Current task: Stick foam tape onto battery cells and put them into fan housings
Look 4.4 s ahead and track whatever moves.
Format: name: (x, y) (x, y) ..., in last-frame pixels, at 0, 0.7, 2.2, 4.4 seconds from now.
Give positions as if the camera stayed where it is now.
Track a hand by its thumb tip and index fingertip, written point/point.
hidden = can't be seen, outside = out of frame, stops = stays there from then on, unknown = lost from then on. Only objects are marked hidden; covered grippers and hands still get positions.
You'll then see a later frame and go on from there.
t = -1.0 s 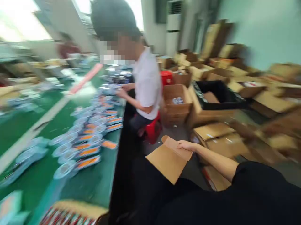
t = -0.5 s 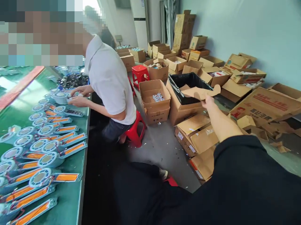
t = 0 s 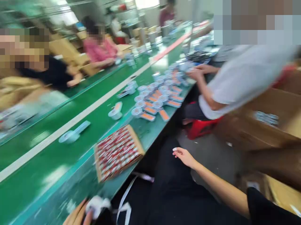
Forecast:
white foam tape roll: hidden (107, 204) (107, 194) hidden
orange battery cell: hidden hidden (95, 197) (158, 132)
light blue fan housing: (74, 133) (74, 133) (74, 133) (105, 126)
right hand: (174, 150)/(173, 151) (113, 223)/(123, 222) (106, 178)/(111, 176) (160, 133)/(164, 124)

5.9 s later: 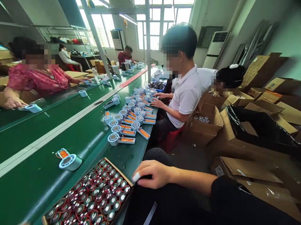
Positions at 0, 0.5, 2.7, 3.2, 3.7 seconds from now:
right hand: (138, 187)/(134, 187) outside outside outside outside/(130, 220)

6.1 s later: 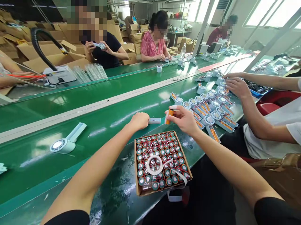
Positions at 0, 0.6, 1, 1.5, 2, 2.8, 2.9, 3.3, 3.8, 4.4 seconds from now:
white foam tape roll: (154, 165) (154, 165) (154, 165) (152, 167) (112, 198) outside (162, 224) (172, 204) (181, 202) (157, 183)
orange battery cell: (169, 117) (152, 122) (172, 110) stops
light blue fan housing: (151, 121) (146, 121) (149, 118) (177, 107) stops
orange battery cell: hidden hidden hidden hidden hidden (178, 197) (195, 205) (203, 201) (206, 187) (258, 164)
orange battery cell: hidden hidden hidden hidden hidden (171, 208) (191, 212) (207, 201) (223, 190) (238, 180)
left hand: (148, 125)/(148, 125) (151, 115)/(147, 116) (149, 121)/(147, 114) (157, 180)/(157, 175) (120, 213)/(124, 205) outside outside (172, 219)/(176, 213) (192, 218)/(189, 216) (168, 195)/(168, 191)
right hand: (166, 118)/(168, 111) (152, 126)/(151, 122) (175, 128)/(171, 124) (184, 182)/(182, 184) (163, 205)/(164, 198) (182, 201)/(178, 185) (196, 204)/(190, 185) (189, 198)/(188, 184) (211, 173)/(208, 169) (259, 166)/(261, 158)

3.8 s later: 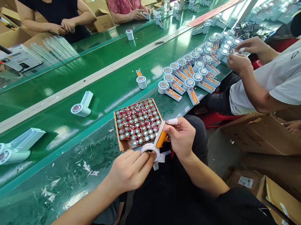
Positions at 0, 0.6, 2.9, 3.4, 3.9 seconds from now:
white foam tape roll: (150, 153) (132, 143) (125, 132) stops
orange battery cell: (161, 137) (205, 112) (199, 128) (197, 124) hidden
orange battery cell: (169, 135) (187, 127) hidden (95, 166) (95, 166)
light blue fan housing: (82, 106) (82, 106) (82, 106) (99, 90) (115, 103)
left hand: (152, 159)/(151, 159) (137, 149)/(137, 146) unknown
right hand: (163, 125)/(168, 125) (203, 112)/(212, 107) (201, 129)/(211, 121) (205, 124)/(210, 118) unknown

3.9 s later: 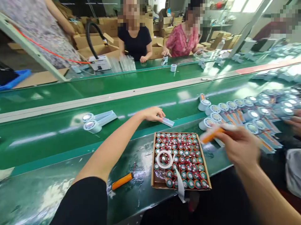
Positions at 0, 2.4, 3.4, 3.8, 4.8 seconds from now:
white foam tape roll: (164, 159) (164, 159) (153, 187) (167, 201) (174, 154)
light blue fan housing: (163, 120) (197, 109) stops
orange battery cell: hidden hidden hidden (238, 215) outside
left hand: (164, 121)/(164, 121) (145, 177)/(148, 167) (145, 197)/(154, 197) (161, 211)/(169, 208) (183, 175)/(184, 169)

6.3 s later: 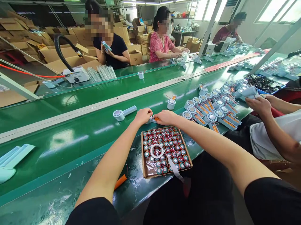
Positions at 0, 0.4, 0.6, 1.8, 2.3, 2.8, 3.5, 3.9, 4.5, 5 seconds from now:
white foam tape roll: (157, 151) (157, 151) (157, 151) (149, 166) outside (119, 220) (173, 197) (174, 196) (168, 206) (172, 207)
orange battery cell: (120, 182) (120, 182) (120, 182) (120, 182) (120, 182) outside hidden hidden hidden hidden
light blue fan housing: (152, 119) (156, 120) (157, 120) (175, 108) stops
left hand: (154, 114)/(152, 115) (157, 114)/(154, 113) (158, 113)/(155, 113) (150, 176)/(153, 173) outside unknown
right hand: (157, 121)/(155, 120) (160, 118)/(161, 118) (162, 117)/(164, 117) (175, 204)/(185, 213) (128, 214)/(126, 209) outside (213, 175)/(208, 171) (194, 168)/(190, 164) (152, 161)/(151, 162) (211, 184)/(206, 172)

